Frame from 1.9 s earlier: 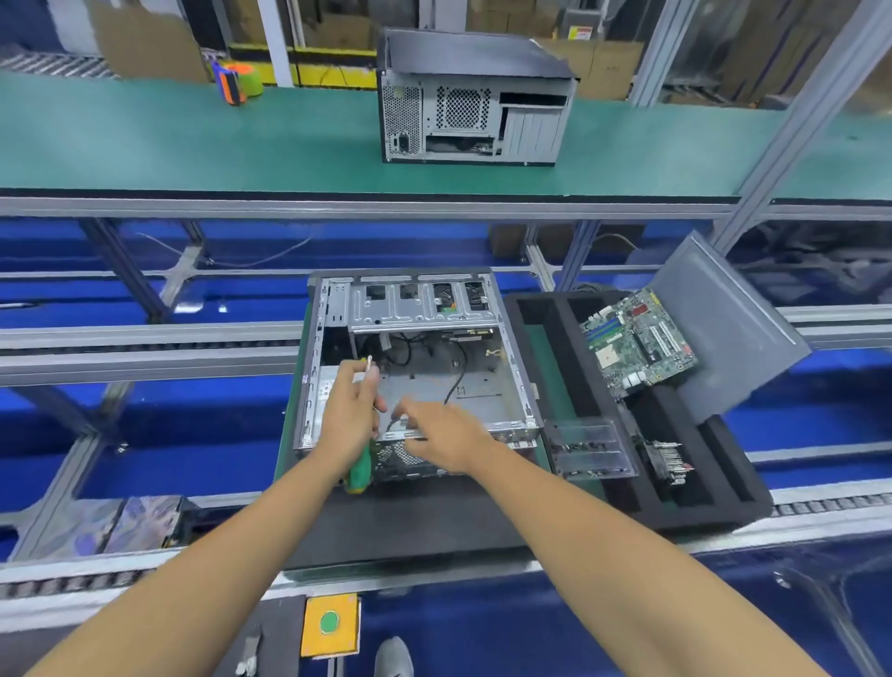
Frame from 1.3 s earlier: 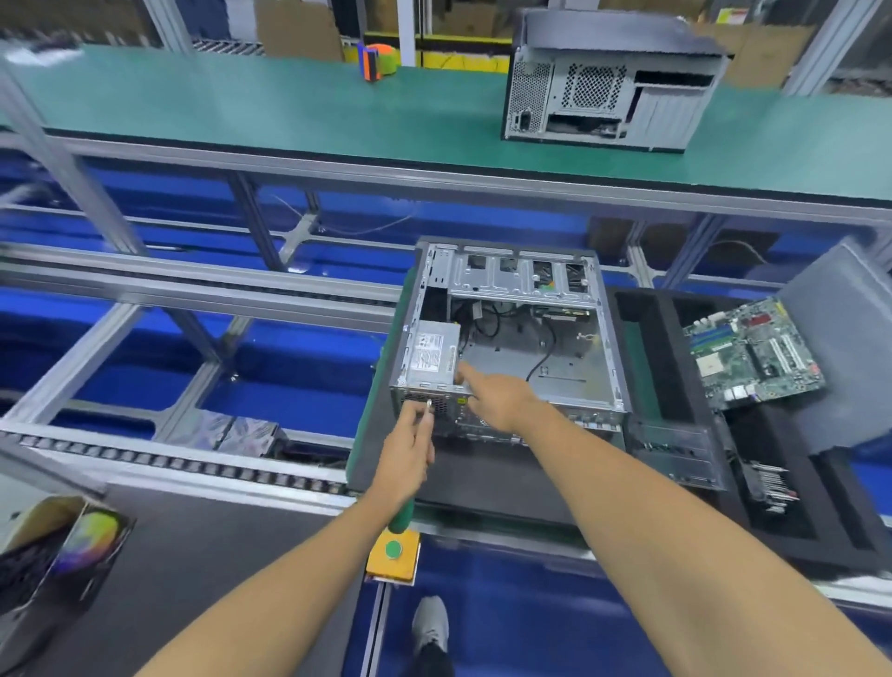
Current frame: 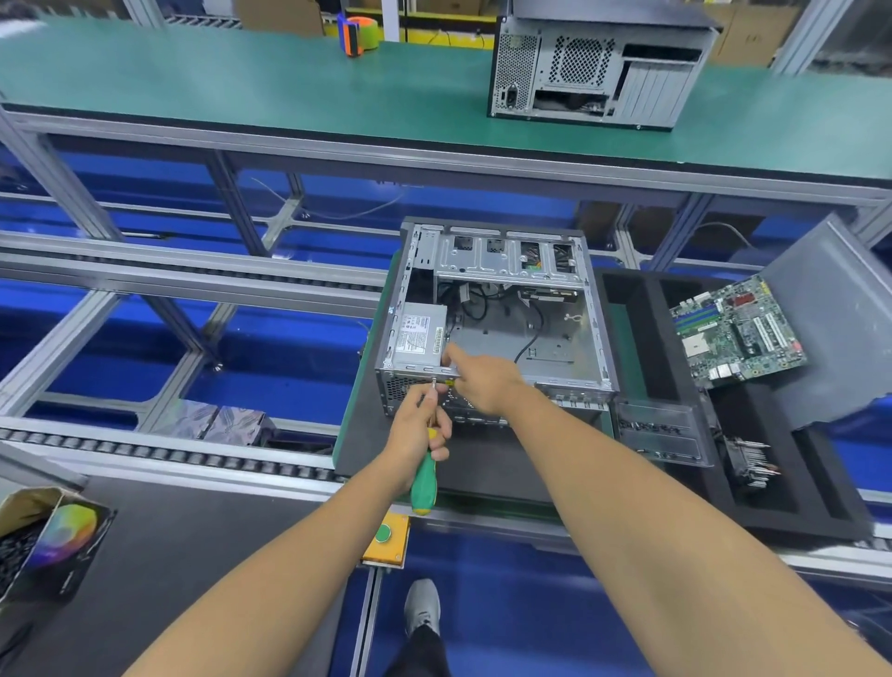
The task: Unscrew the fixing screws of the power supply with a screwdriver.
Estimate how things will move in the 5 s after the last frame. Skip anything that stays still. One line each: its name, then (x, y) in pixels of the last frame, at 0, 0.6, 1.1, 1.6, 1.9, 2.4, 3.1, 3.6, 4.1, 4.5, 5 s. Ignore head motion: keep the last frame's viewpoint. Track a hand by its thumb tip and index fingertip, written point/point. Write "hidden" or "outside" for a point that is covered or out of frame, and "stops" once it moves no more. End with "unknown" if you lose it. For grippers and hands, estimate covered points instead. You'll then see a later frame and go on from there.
green and yellow screwdriver: (428, 461) (427, 480) (419, 462) (427, 472) (433, 468) (434, 459) (439, 456) (422, 444) (428, 439) (429, 448) (432, 440)
left hand: (432, 392)/(445, 396) (434, 385)/(436, 400) (431, 380)/(448, 397) (438, 389)/(435, 399) (440, 389)/(437, 405) (441, 384)/(444, 403) (440, 383)/(427, 390) (416, 393)/(435, 363) stops
right hand: (459, 376)/(453, 363) (462, 374)/(454, 360) (458, 375)/(451, 361) (458, 377)/(453, 361) (459, 375)/(453, 360) (455, 401)/(455, 365) (436, 456)/(424, 482) (417, 455)/(406, 477) (418, 448)/(403, 464) (429, 450)/(416, 472) (427, 449)/(413, 464)

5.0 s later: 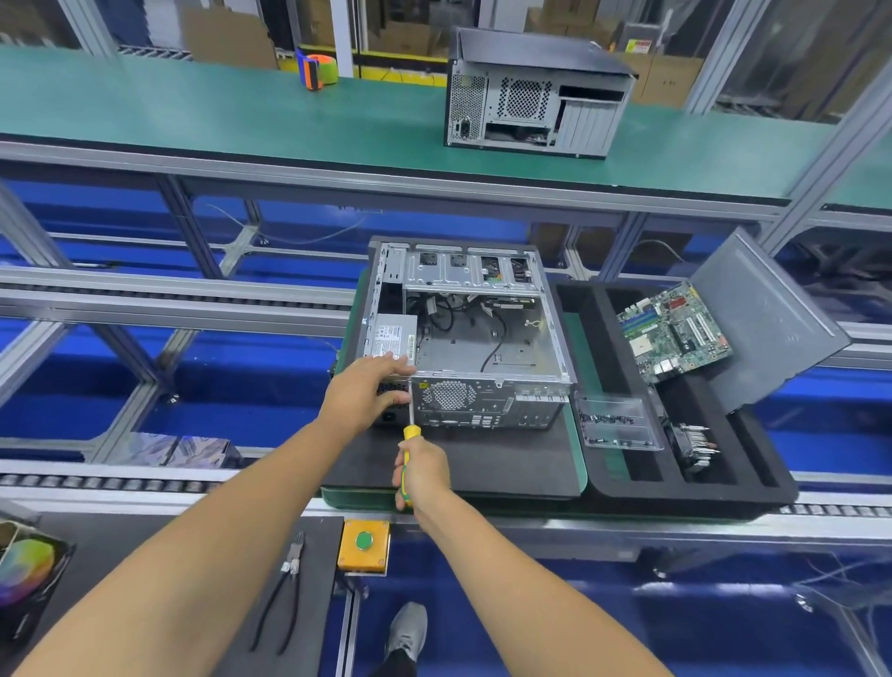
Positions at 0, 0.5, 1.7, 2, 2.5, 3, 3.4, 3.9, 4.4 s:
green and yellow screwdriver: (411, 438) (404, 434) (402, 447) (405, 445) (403, 446) (412, 448) (403, 446) (408, 452) (399, 452)
left hand: (409, 399)/(412, 369) (414, 394)/(397, 375) (415, 390)/(405, 411) (421, 394)/(401, 412) (412, 387)/(402, 410) (423, 394)/(401, 412) (413, 388)/(404, 407) (423, 394)/(399, 415) (413, 388)/(402, 404)
right hand: (406, 448)/(394, 462) (398, 440)/(385, 451) (402, 453)/(379, 461) (389, 454)/(405, 460) (409, 449)/(380, 462) (401, 447)/(396, 450) (405, 439)/(386, 452) (400, 446)/(389, 452) (401, 448)/(371, 459)

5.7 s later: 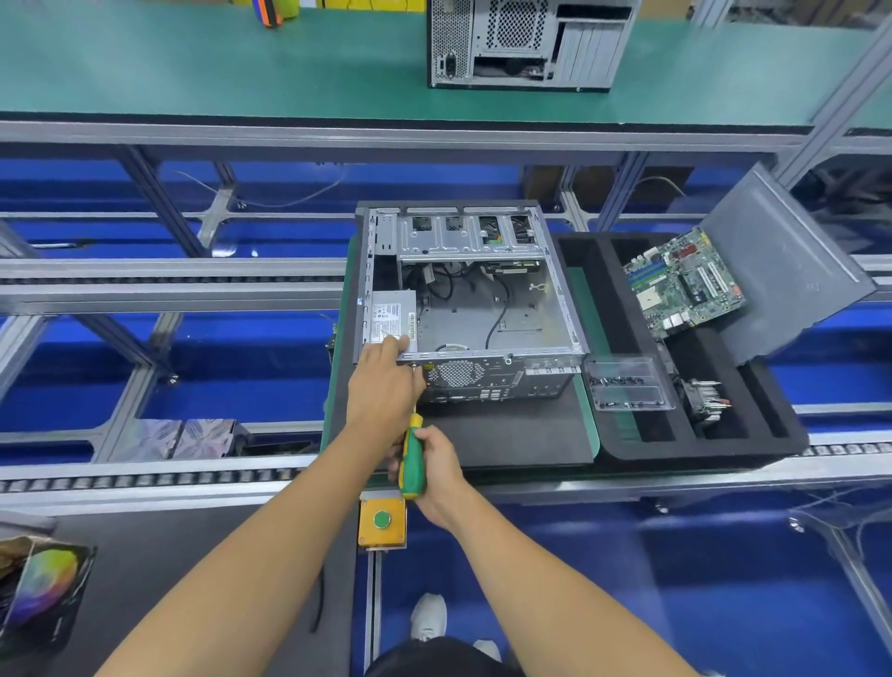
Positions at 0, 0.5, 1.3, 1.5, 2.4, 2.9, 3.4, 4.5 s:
left hand: (413, 369)/(401, 385) (419, 372)/(406, 380) (430, 375)/(405, 384) (421, 371)/(405, 378) stops

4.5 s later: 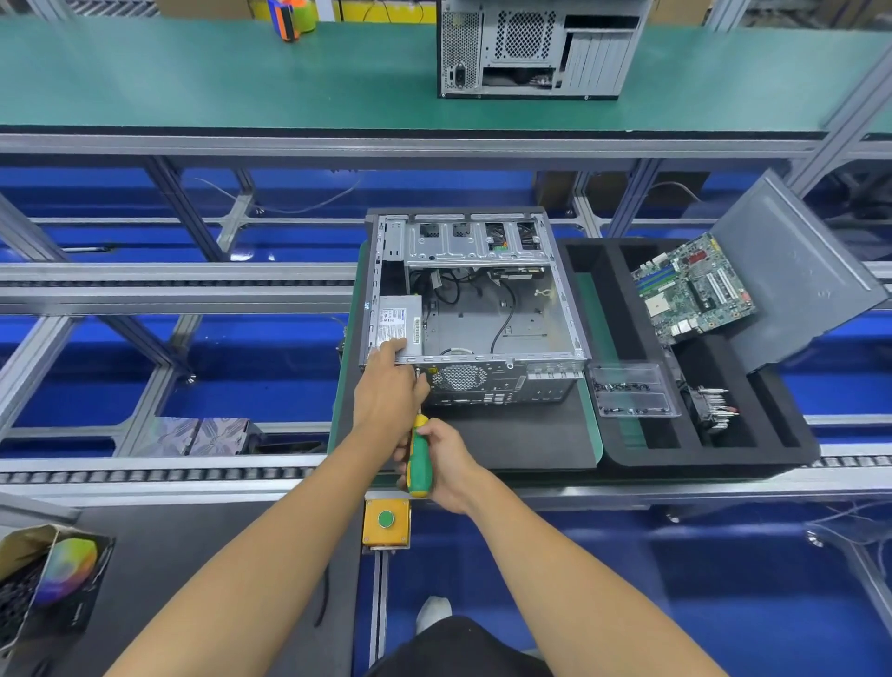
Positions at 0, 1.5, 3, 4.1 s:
green and yellow screwdriver: (420, 438) (418, 441) (428, 444) (439, 443)
right hand: (415, 433)/(404, 446) (412, 438)/(403, 440) (413, 429)/(409, 442) (432, 444)/(428, 452)

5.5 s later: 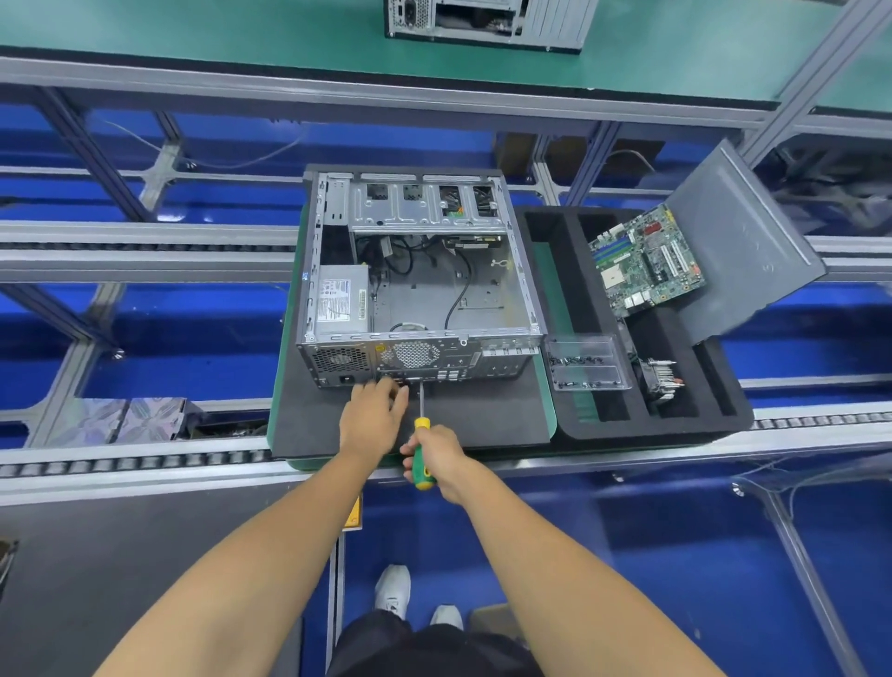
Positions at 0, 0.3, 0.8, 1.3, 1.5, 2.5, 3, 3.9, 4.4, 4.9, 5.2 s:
green and yellow screwdriver: (422, 434) (393, 436) (359, 413) (364, 425) (365, 427) (369, 435) (364, 447) (376, 458) (378, 454) (372, 458) (373, 460)
left hand: (403, 388)/(395, 398) (395, 406)/(397, 415) (361, 411)/(360, 419) (365, 425)/(364, 427) (365, 427)/(365, 429) (382, 440)/(358, 429) (367, 444)/(358, 423) (380, 438)/(371, 453) (393, 459)/(371, 456) (381, 453)/(373, 461) (375, 450)/(382, 457)
right hand: (414, 443)/(412, 444) (389, 455)/(389, 444) (401, 363)/(396, 324) (400, 338)/(407, 341) (401, 344)/(416, 351) (399, 370)/(398, 351) (399, 372)/(393, 351) (399, 370)/(396, 350) (401, 372)/(407, 366) (403, 371)/(406, 367) (402, 371)/(391, 368)

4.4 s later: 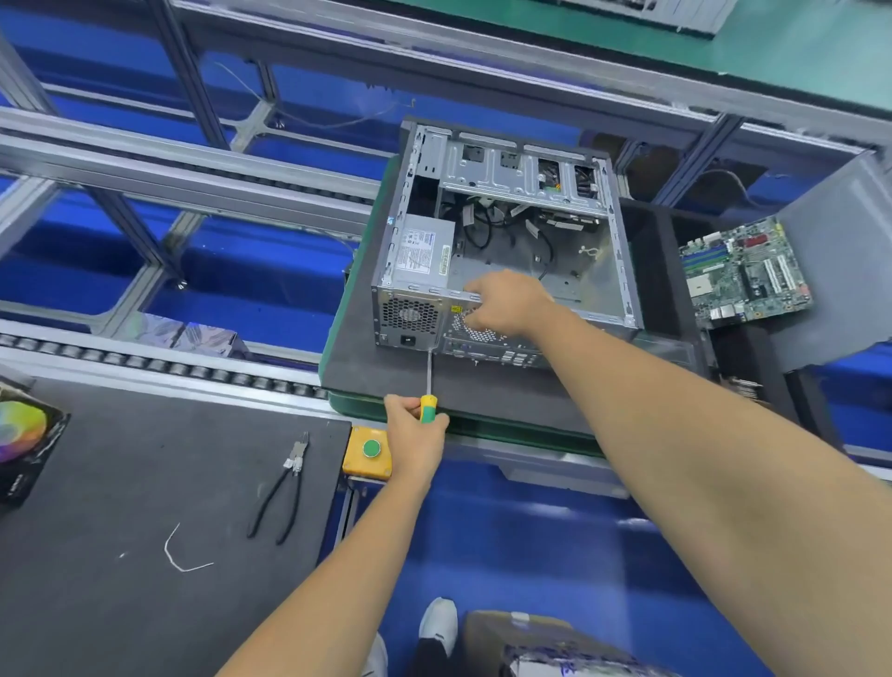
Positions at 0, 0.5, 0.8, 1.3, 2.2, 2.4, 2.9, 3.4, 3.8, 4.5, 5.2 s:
left hand: (442, 415)/(421, 406) (433, 404)/(423, 411) (427, 399)/(431, 410) (413, 391)/(425, 413) (411, 392)/(426, 416) (413, 392)/(429, 419) (435, 409)/(422, 415) (416, 398)/(425, 411) (434, 404)/(416, 412) (414, 396)/(432, 416) (411, 398)/(433, 417)
right hand: (472, 322)/(482, 314) (474, 322)/(479, 316) (474, 321)/(463, 314) (476, 320)/(485, 311) (477, 323)/(484, 316) (477, 321)/(478, 314) (476, 322)/(469, 316) (472, 319)/(462, 303) (472, 316)/(464, 281) (477, 322)/(482, 311) (475, 319)/(464, 306)

